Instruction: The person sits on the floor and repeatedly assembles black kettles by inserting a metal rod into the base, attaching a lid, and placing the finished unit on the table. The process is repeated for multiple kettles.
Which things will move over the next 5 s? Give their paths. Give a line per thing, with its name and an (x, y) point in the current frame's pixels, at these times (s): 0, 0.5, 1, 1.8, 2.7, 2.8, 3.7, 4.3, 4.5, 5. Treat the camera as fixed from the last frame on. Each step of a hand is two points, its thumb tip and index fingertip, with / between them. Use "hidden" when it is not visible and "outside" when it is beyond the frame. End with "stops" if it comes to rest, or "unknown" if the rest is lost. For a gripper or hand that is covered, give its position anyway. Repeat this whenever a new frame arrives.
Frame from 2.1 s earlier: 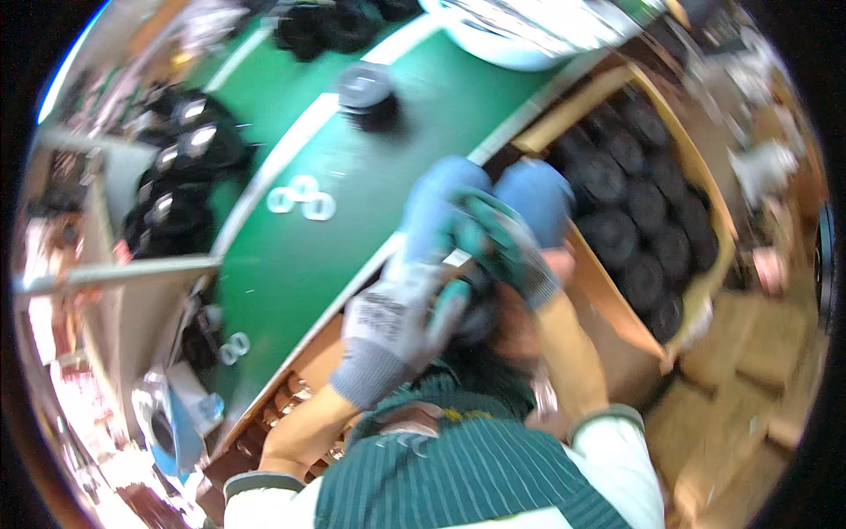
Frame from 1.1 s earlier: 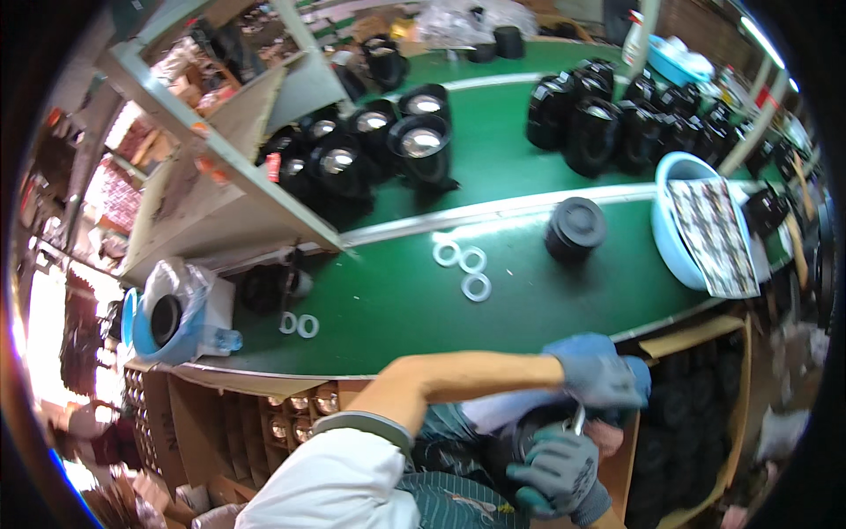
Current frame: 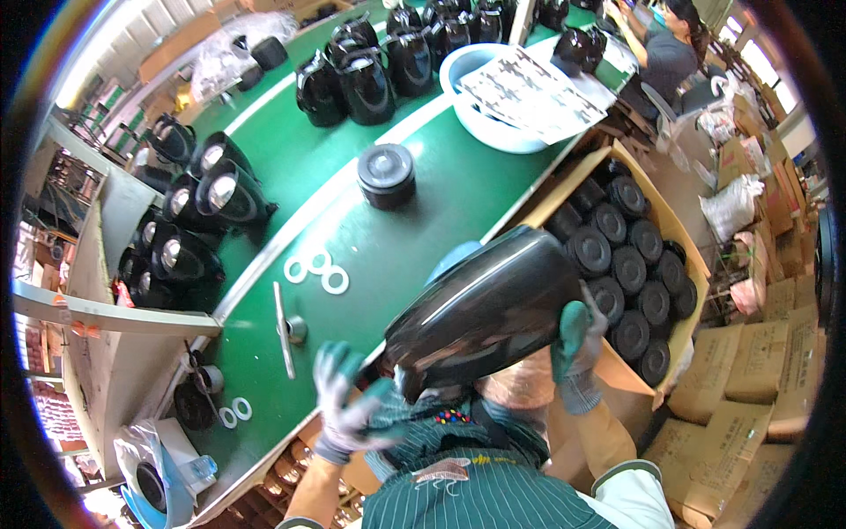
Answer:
black kettle: (482, 311) (296, 182) (334, 118) stops
black kettle: (233, 197) (233, 197) (233, 197) (326, 268) (349, 327) (340, 330) (370, 340) (389, 346) (379, 344) (376, 339)
round black base lid: (385, 167) (385, 167) (385, 167) (385, 167) (385, 167) (375, 171) (413, 323) (471, 314) (463, 335) (447, 327)
left hand: (407, 429)/(387, 381) (297, 208)/(274, 181) (304, 164)/(281, 133) (274, 313)/(272, 287) (343, 348)/(343, 322) (350, 344)/(347, 320) (351, 339)/(376, 322) (331, 348)/(328, 322) (324, 345)/(327, 324) (319, 343)/(315, 318)
right hand: (563, 313)/(548, 278) (441, 248)/(394, 262) (460, 251)/(410, 260) (366, 309)/(322, 270) (386, 255)/(385, 241) (372, 202)/(381, 143) (430, 404)/(383, 307) (473, 326)/(461, 293) (464, 406)/(461, 293) (456, 379)/(446, 268)

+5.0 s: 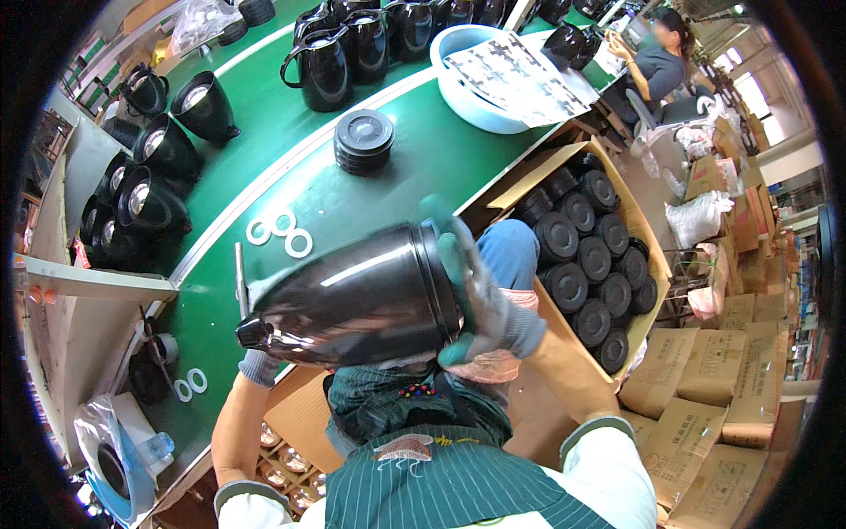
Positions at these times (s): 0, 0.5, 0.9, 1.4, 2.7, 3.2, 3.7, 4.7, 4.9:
black kettle: (354, 299) (358, 311) (374, 298) (446, 293) (463, 364) (456, 354) (440, 322) (459, 335) (446, 338)
metal T-handle wrench: (242, 283) (242, 283) (242, 283) (242, 283) (468, 325) (460, 338) (457, 321) (466, 307) (454, 304)
round black base lid: (444, 282) (449, 301) (470, 293) (523, 271) (465, 357) (452, 351) (439, 342) (461, 335) (455, 339)
left hand: (294, 300)/(290, 273) (302, 300)/(304, 278) (316, 301)/(315, 273) (394, 308)/(387, 261) (469, 353)/(452, 308) (453, 291)/(467, 263) (509, 283)/(516, 277) (480, 318)/(451, 270) (452, 328)/(426, 303)
right hand: (450, 338)/(449, 220) (447, 328)/(448, 217) (466, 346)/(469, 230) (528, 277)/(514, 240) (489, 271)/(458, 268) (521, 392)/(498, 396) (426, 435)/(450, 418) (404, 421)/(419, 402) (453, 431)/(434, 394)

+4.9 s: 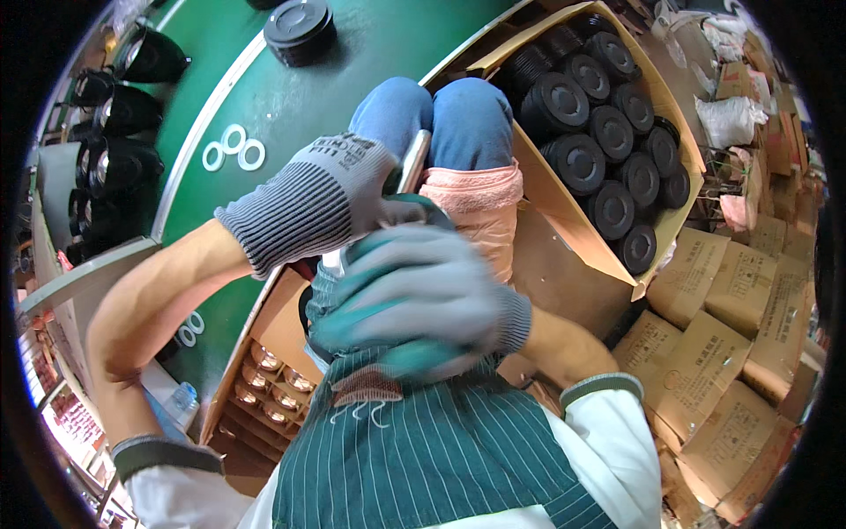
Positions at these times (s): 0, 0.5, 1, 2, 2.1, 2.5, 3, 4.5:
black kettle: (403, 231) (409, 274) (405, 276) (402, 264) (399, 263) (390, 264) (174, 111) (179, 21)
black kettle: (151, 57) (151, 57) (151, 57) (151, 57) (151, 57) (151, 57) (151, 57) (103, 199)
metal T-handle wrench: (407, 185) (385, 185) (396, 206) (262, 172) (204, 211) (202, 242) hidden (194, 270)
round black base lid: (407, 233) (401, 246) (399, 260) (404, 238) (400, 241) (399, 252) hidden hidden
left hand: (402, 218)/(368, 190) (429, 226)/(359, 190) (415, 253)/(381, 203) (292, 185)/(279, 159) (218, 206)/(211, 199) (210, 248)/(185, 242) (208, 178)/(140, 162) (154, 240)/(139, 207)
right hand: (382, 378)/(347, 327) (456, 172)/(416, 149) (429, 132)/(405, 143) (416, 291)/(450, 185) (399, 316)/(430, 212) (406, 334)/(408, 246) (348, 64)/(307, 98) (222, 186)/(167, 152)

